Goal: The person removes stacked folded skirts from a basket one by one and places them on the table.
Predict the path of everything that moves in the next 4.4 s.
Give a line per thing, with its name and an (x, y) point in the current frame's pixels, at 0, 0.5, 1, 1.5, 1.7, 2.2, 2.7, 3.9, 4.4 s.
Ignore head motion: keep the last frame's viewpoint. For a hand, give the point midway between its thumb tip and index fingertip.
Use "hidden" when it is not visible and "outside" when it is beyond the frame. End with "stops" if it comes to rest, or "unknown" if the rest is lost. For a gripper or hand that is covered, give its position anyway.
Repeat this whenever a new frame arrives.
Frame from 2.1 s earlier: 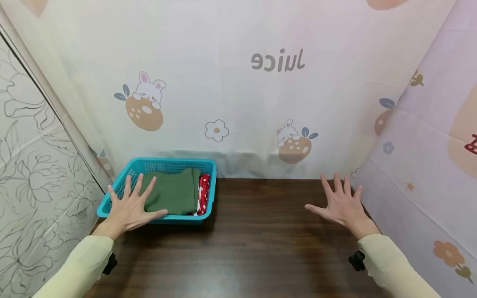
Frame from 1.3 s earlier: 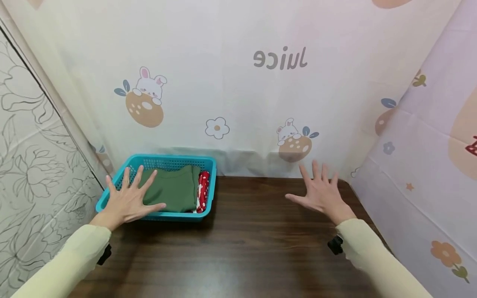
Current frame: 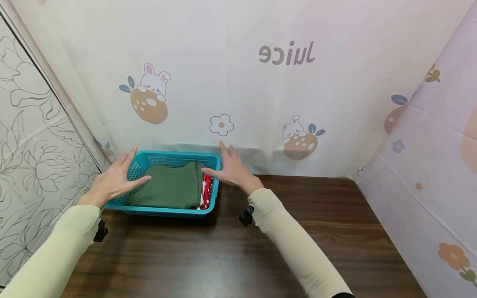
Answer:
left hand: (148, 163) (151, 167) (153, 174) (153, 175) (153, 174) (154, 176) (153, 182) (171, 176) (172, 179)
right hand: (218, 155) (199, 165) (196, 175) (196, 178) (195, 178) (194, 177) (190, 181) (191, 179) (196, 176)

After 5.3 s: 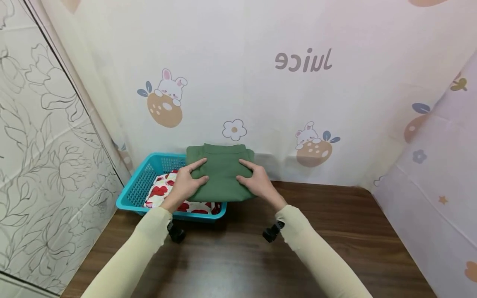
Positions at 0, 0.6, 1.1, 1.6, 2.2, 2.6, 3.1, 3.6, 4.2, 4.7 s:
green folded skirt: (221, 173) (259, 182) (282, 189) (302, 198) (320, 202) (322, 204) (324, 204) (325, 204) (327, 204) (329, 207)
left hand: (215, 167) (252, 175) (272, 185) (292, 195) (311, 203) (316, 210) (318, 211) (318, 211) (318, 207) (308, 188)
right hand: (245, 168) (283, 177) (304, 185) (324, 194) (342, 198) (346, 201) (348, 202) (348, 201) (353, 199) (351, 187)

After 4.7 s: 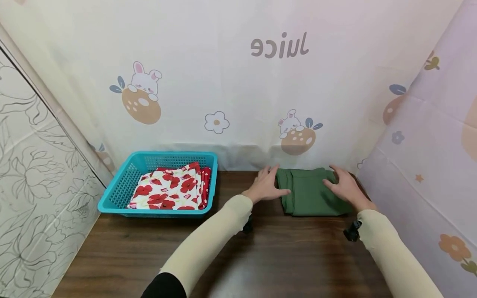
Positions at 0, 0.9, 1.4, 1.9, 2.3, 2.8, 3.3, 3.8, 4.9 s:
white skirt with red flowers: (168, 189) (168, 189) (168, 189) (168, 189) (168, 189) (168, 189) (168, 189) (168, 189) (156, 189)
left hand: (293, 177) (250, 160) (219, 163) (191, 171) (174, 173) (161, 176) (158, 180) (159, 183) (162, 183)
right hand: (335, 173) (309, 155) (282, 154) (246, 158) (222, 158) (206, 161) (194, 167) (187, 181) (186, 187)

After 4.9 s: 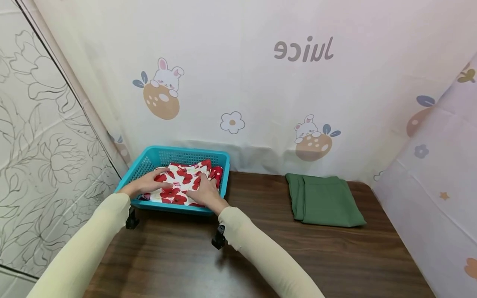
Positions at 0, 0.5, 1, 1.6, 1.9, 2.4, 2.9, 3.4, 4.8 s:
white skirt with red flowers: (179, 184) (181, 182) (182, 183) (182, 181) (188, 176) (205, 173) (230, 174) (258, 179) (260, 194)
left hand: (176, 178) (181, 186) (179, 186) (178, 179) (183, 172) (198, 169) (222, 171) (251, 176) (249, 189)
right hand: (199, 184) (197, 186) (199, 186) (201, 181) (208, 173) (225, 169) (248, 170) (273, 178) (275, 192)

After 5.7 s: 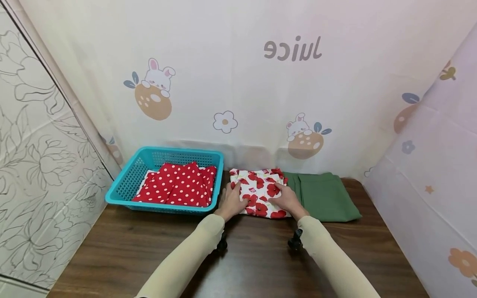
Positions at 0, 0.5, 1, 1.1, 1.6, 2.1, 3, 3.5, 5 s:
left hand: (251, 192) (253, 189) (267, 175) (267, 175) (239, 164) (200, 157) (169, 168) (165, 176) (164, 182)
right hand: (280, 192) (280, 188) (284, 174) (284, 170) (261, 160) (233, 153) (201, 165) (196, 173) (194, 182)

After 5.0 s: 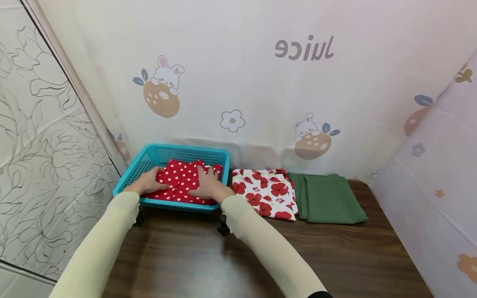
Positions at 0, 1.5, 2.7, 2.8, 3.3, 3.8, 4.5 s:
right hand: (200, 180) (197, 185) (198, 189) (199, 190) (204, 182) (200, 179) (195, 183)

